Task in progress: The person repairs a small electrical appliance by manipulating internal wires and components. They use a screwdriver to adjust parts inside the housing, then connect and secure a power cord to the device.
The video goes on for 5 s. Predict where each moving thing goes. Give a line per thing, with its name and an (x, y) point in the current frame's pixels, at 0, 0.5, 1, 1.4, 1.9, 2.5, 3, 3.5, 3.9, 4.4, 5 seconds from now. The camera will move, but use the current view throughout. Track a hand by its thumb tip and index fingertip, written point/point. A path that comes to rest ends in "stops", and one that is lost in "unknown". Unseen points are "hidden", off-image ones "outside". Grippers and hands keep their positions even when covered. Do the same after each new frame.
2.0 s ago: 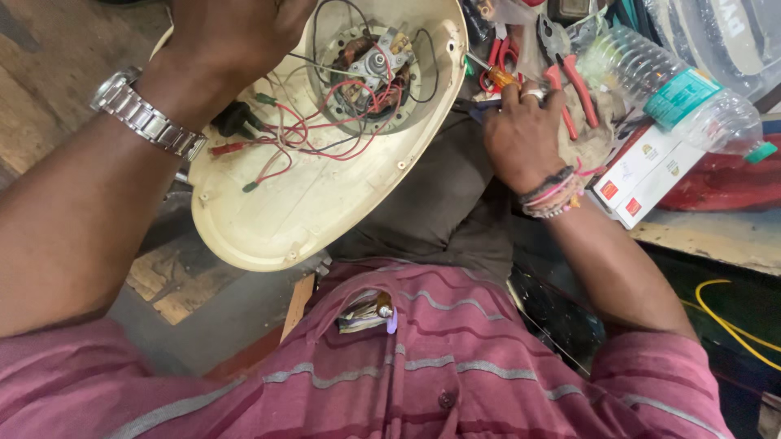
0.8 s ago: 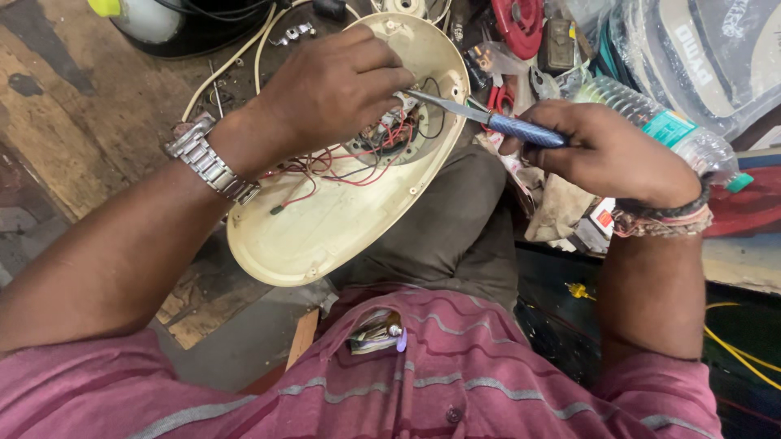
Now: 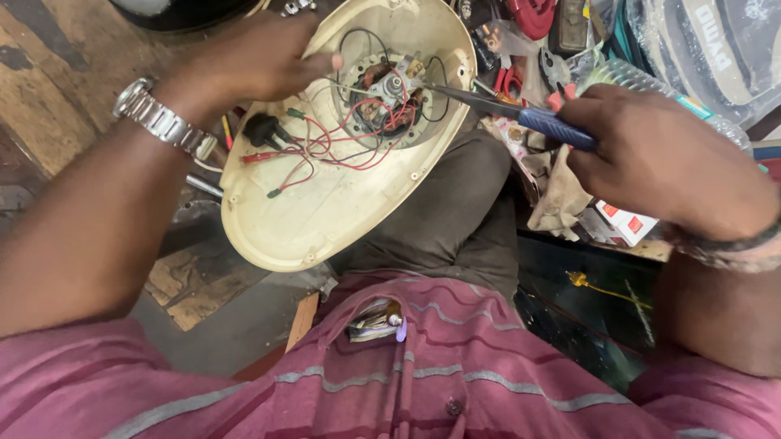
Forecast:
cream plastic appliance housing with motor and wires: (345, 137) (364, 158) (365, 159) (367, 159) (366, 159) (364, 158) (354, 143) (346, 132) (345, 137) (361, 164) (367, 170)
blue-handled long-nose pliers: (519, 115) (469, 144) (427, 121) (427, 124) (427, 127) (530, 119) (594, 114) (532, 82) (502, 97) stops
orange-handled screwdriver: (505, 99) (505, 99) (505, 99) (505, 99) (505, 99) (505, 99) (505, 99) (505, 99) (522, 96) (652, 13) hidden
left hand: (349, 60)/(334, 20) (345, 67)/(348, 56) (350, 73)/(352, 58) (352, 73)/(351, 60) (350, 71)/(351, 59) (352, 72)/(355, 59) (340, 47)/(327, 45) (336, 21)/(317, 35) (334, 26)/(322, 34) (362, 61)/(348, 61) (373, 69)/(358, 70)
right hand: (575, 153)/(561, 124) (529, 183)/(524, 170) (460, 168)/(469, 164) (452, 168)/(462, 170) (456, 175)/(466, 169) (445, 166)/(458, 164) (624, 178)/(626, 153) (467, 131)/(471, 105) (510, 116)/(512, 95) (647, 58)/(688, 37) (507, 103)/(540, 51)

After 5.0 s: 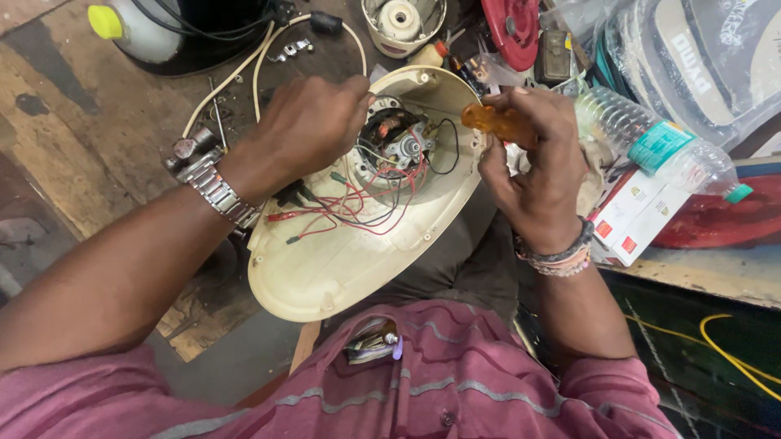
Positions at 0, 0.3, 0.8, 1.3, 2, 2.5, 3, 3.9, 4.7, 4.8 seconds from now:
cream plastic appliance housing with motor and wires: (366, 195) (363, 194) (362, 193) (362, 193) (335, 169) stops
orange-handled screwdriver: (478, 117) (469, 117) (466, 122) (460, 120) (401, 50) (393, 24) (386, 16) (388, 18) (384, 72) (386, 61)
left hand: (369, 103)/(355, 104) (368, 104)/(357, 103) (367, 102)/(356, 101) (368, 104)/(357, 102) (337, 65)/(332, 66) (331, 61)/(324, 63) (334, 61)/(330, 56) (329, 62)/(324, 63) stops
right hand: (495, 132)/(519, 89) (484, 137)/(502, 89) (499, 138)/(498, 124) (487, 135)/(488, 141) (392, 58)/(392, 15) (381, 40)/outside (374, 32)/outside (376, 36)/outside (367, 11)/(373, 2) outside

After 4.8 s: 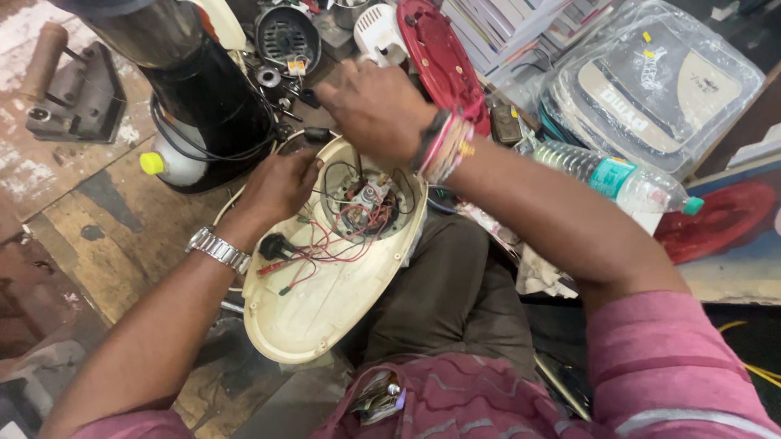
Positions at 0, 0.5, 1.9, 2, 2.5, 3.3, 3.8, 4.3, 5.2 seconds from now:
orange-handled screwdriver: (359, 159) (364, 146) (355, 147) (353, 141) (349, 149) stops
right hand: (340, 115)/(335, 101) (363, 127)/(359, 96) (337, 120)/(354, 99) (343, 124)/(338, 102) (327, 120)/(316, 104) (336, 113)/(347, 102) (331, 117)/(338, 104) (337, 125)/(332, 102) (330, 117)/(350, 107)

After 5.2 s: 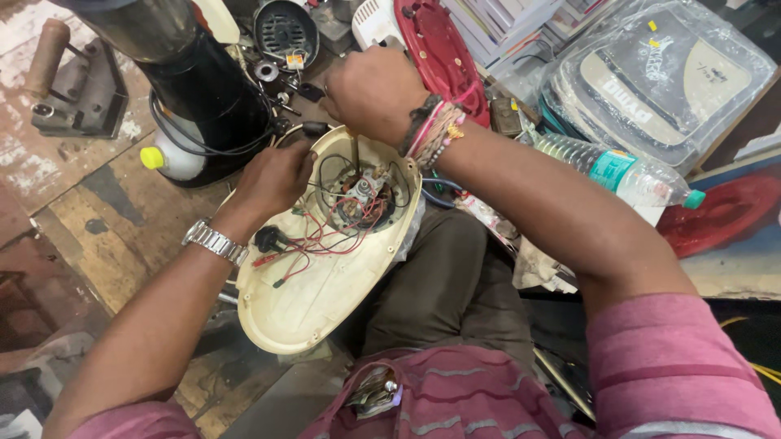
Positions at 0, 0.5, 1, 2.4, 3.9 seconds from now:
orange-handled screwdriver: (354, 140) (357, 139) (355, 145) (358, 152) (352, 120)
right hand: (329, 108)/(349, 97) (339, 109)/(356, 95) (340, 110)/(352, 96) (329, 118)/(339, 104) (360, 120)/(346, 70)

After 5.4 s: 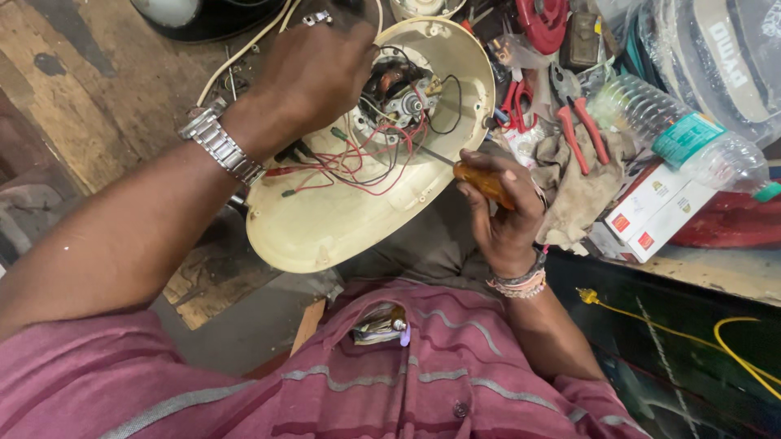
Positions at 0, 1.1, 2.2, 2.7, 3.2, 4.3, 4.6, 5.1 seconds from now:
cream plastic appliance housing with motor and wires: (366, 152) (365, 147) (354, 127) stops
orange-handled screwdriver: (470, 176) (441, 172) (415, 81) (415, 66) (423, 56) (423, 58) stops
left hand: (370, 55)/(358, 48) (370, 51)/(367, 35) (312, 22)/(301, 19) (310, 18)/(304, 14) stops
right hand: (463, 184)/(506, 173) (440, 195)/(439, 177) (402, 100)/(393, 37) (396, 91)/(401, 22) (395, 86)/(402, 3) (398, 87)/(395, 16) stops

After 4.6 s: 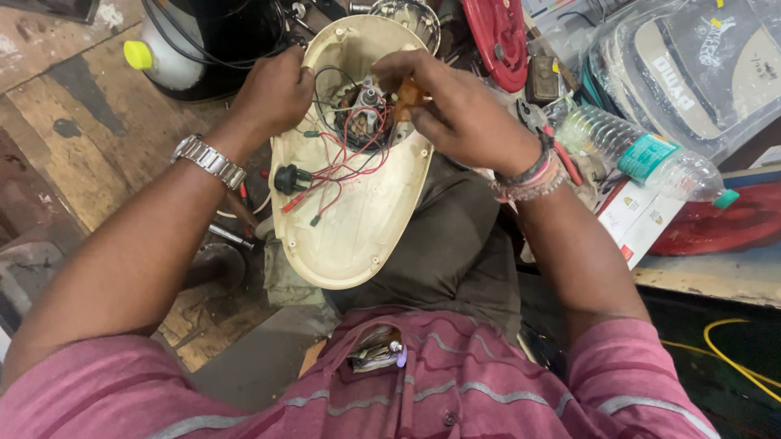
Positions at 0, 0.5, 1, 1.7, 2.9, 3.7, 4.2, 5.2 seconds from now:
cream plastic appliance housing with motor and wires: (351, 154) (351, 155) (347, 160) (348, 163) (341, 170) (371, 168) stops
orange-handled screwdriver: (408, 96) (406, 99) (406, 95) (393, 102) (403, 133) (436, 152) (430, 157) (436, 151)
left hand: (310, 68)/(300, 73) (309, 68)/(301, 69) (307, 67)/(297, 72) (306, 70)/(297, 70) (302, 70)/(296, 72) (349, 88)/(346, 71) (355, 97)/(351, 82) (347, 92)/(348, 70)
right hand: (396, 119)/(382, 64) (391, 121)/(385, 67) (394, 120)/(392, 64) (404, 111)/(367, 72) (422, 70)/(410, 61) (478, 144)/(453, 149) (467, 146)/(446, 155) (483, 135)/(458, 147)

